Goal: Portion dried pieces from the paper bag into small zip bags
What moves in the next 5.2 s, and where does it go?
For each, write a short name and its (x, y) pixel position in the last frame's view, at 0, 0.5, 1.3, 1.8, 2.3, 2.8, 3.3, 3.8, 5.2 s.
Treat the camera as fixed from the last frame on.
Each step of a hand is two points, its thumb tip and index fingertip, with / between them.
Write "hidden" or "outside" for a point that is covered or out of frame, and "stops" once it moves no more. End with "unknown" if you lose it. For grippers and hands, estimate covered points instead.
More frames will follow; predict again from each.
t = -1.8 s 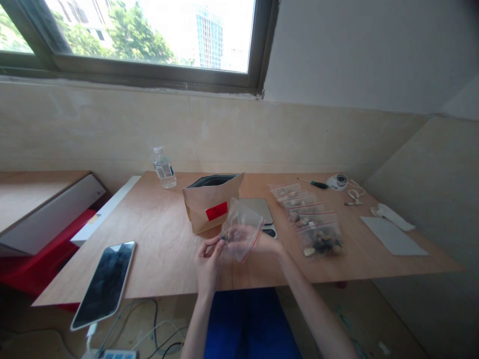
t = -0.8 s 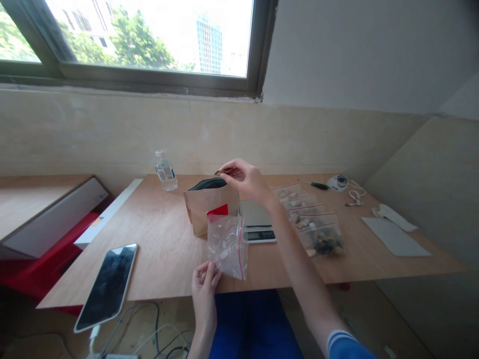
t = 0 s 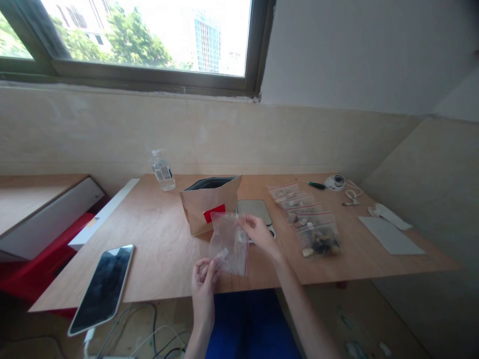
clear zip bag: (229, 243) (232, 263) (219, 254) (208, 261) stops
clear zip bag for dark dried slices: (320, 242) (320, 242) (319, 243) (260, 249) (232, 245) (232, 248) (244, 234) (221, 241) (218, 241)
bunch of dark dried slices: hidden hidden hidden hidden hidden hidden (245, 236) (221, 242) (225, 238)
left hand: (215, 262)/(209, 261) (224, 251)/(221, 247) (224, 258)/(222, 243) (249, 254)/(255, 262) (237, 246)/(242, 255) (240, 250)/(244, 261) (219, 254)/(228, 261) (206, 243)/(210, 231) unknown
right hand: (239, 215)/(239, 220) (240, 223)/(236, 233) (317, 232)/(314, 233) (263, 238)/(260, 241) (240, 249)/(233, 257) (244, 245)/(241, 250) (260, 212)/(257, 212) (233, 225)/(223, 223) (219, 244)/(213, 243)

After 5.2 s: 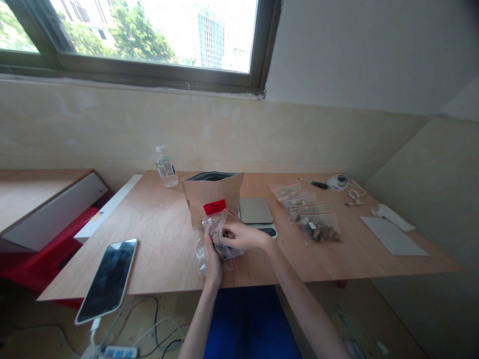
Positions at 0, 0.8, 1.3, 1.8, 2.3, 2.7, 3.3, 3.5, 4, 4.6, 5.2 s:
clear zip bag for dark dried slices: (221, 237) (222, 237) (221, 234) (220, 236) (219, 237) (219, 237) (220, 234) (220, 233) (226, 229) (229, 229) (212, 227)
bunch of dark dried slices: (227, 234) (227, 229) (230, 204) (218, 175) (218, 183) hidden hidden hidden hidden hidden hidden
tan dried slice: hidden hidden hidden hidden hidden hidden hidden hidden hidden (229, 227) (232, 205)
right hand: (221, 240)/(215, 240) (224, 236)/(221, 231) (234, 205)/(234, 197) (216, 180)/(214, 173) (220, 185)/(212, 179) (219, 191)/(208, 193) (235, 200)/(224, 205) (230, 230)/(222, 236) (224, 249)/(216, 231) (222, 238)/(224, 229) (235, 205)/(236, 204)

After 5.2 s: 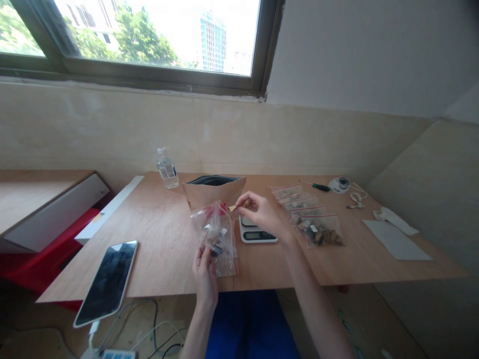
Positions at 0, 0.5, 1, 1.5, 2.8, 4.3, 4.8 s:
tan dried slice: (233, 207) (217, 178) hidden hidden hidden hidden hidden
dark dried slice: hidden hidden hidden hidden (221, 236) (224, 177) hidden
right hand: (236, 208)/(237, 206) (220, 178)/(213, 180) (208, 178)/(212, 174) (202, 173)/(207, 178) (226, 245)/(218, 234) (217, 176)/(211, 175) (220, 184)/(213, 177)

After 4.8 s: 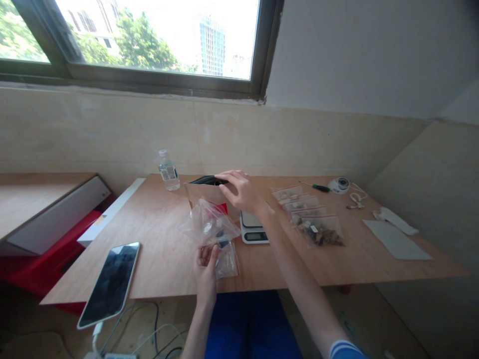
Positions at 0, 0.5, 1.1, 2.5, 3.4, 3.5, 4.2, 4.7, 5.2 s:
clear zip bag for dark dried slices: (211, 225) (214, 224) (219, 233) (214, 237) (213, 238) (213, 237) (215, 238) (235, 236) (228, 256)
small dried sliver: hidden hidden (218, 250) (216, 173) hidden hidden hidden hidden hidden
left hand: (217, 246)/(212, 241) (215, 246)/(208, 232) (215, 248)/(213, 242) (205, 247)/(202, 246) (204, 247)/(201, 247) (204, 247)/(201, 247) (206, 247)/(203, 245) (217, 253)/(211, 238) (212, 240)/(217, 247)
right hand: (222, 186)/(214, 179) (225, 219)/(221, 224) (213, 243)/(212, 236) (215, 176)/(218, 172) (212, 187)/(202, 186) (218, 189)/(202, 181) (228, 188)/(226, 178) (246, 211)/(242, 215) (238, 231)/(233, 233)

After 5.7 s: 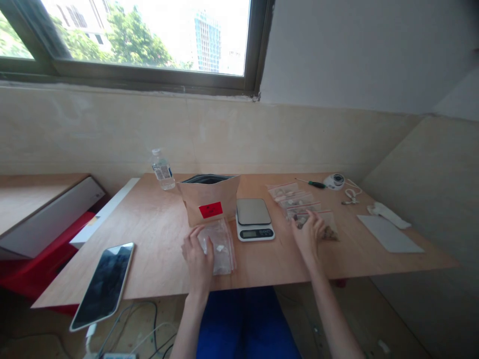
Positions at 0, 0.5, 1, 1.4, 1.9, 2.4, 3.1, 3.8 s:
clear zip bag for dark dried slices: (216, 247) (215, 250) (208, 254) stops
clear zip bag of brown dried chunks: (320, 227) (317, 226) (256, 225) (219, 250) (219, 248) (219, 249) (224, 252) (224, 252)
left hand: (209, 238)/(205, 227) (218, 246)/(221, 232) (220, 240)/(228, 238) (216, 242)/(218, 242) (224, 244)/(230, 249) (227, 248)/(231, 258) (225, 246)/(229, 258) (231, 248)/(231, 261)
right hand: (296, 218)/(306, 211) (312, 220)/(310, 215) (268, 224)/(258, 217) (230, 267)/(219, 253) (229, 247)/(226, 249) (230, 247)/(229, 255) (229, 246)/(228, 257) (234, 244)/(231, 252)

